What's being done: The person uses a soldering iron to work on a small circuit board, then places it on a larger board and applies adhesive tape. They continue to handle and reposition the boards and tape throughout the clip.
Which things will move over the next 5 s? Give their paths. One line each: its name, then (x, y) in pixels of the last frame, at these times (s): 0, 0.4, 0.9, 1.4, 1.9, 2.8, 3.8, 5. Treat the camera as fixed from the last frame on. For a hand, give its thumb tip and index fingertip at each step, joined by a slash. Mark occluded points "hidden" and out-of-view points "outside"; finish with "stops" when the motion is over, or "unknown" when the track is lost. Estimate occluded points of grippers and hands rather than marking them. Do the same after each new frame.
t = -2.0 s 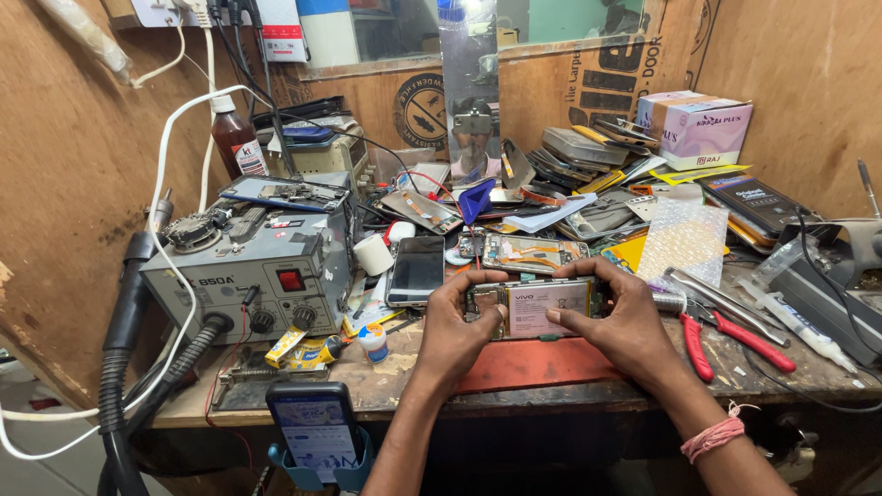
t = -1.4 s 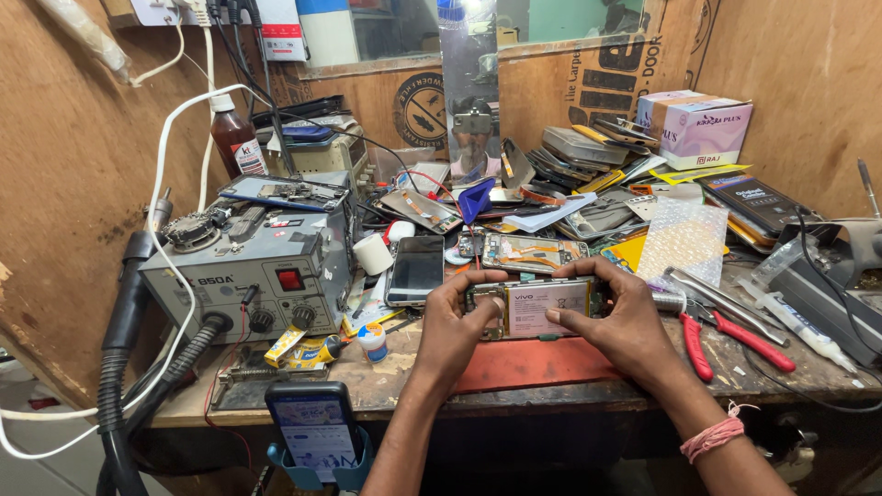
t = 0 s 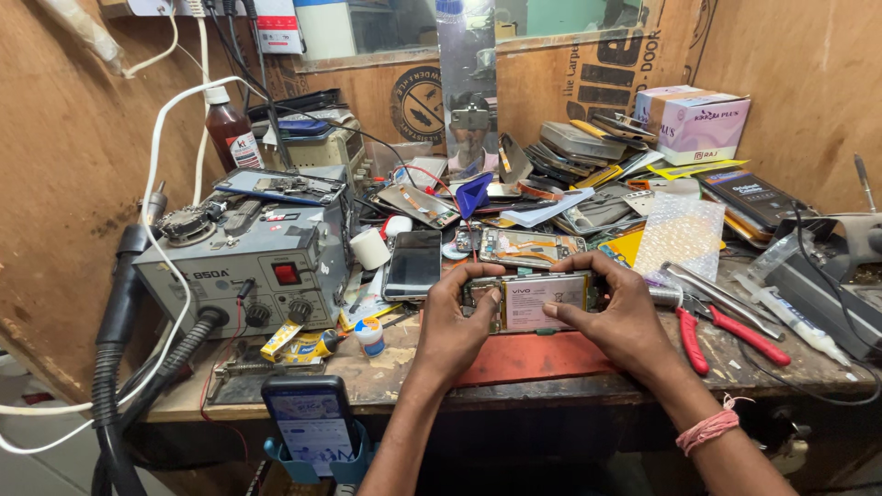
opened Vivo smartphone with exposed battery: (531, 303) (530, 300) (531, 299) (531, 298) (540, 267) (543, 255) stops
left hand: (499, 292)/(503, 272) (496, 294)/(498, 274) (497, 299)/(494, 269) (497, 290)/(496, 267) (509, 251)/(491, 226) (556, 236)/(542, 222) stops
right hand: (548, 310)/(558, 276) (548, 308)/(559, 275) (548, 306)/(556, 272) (548, 306)/(554, 270) (561, 288)/(574, 265) (574, 240)/(559, 227) stops

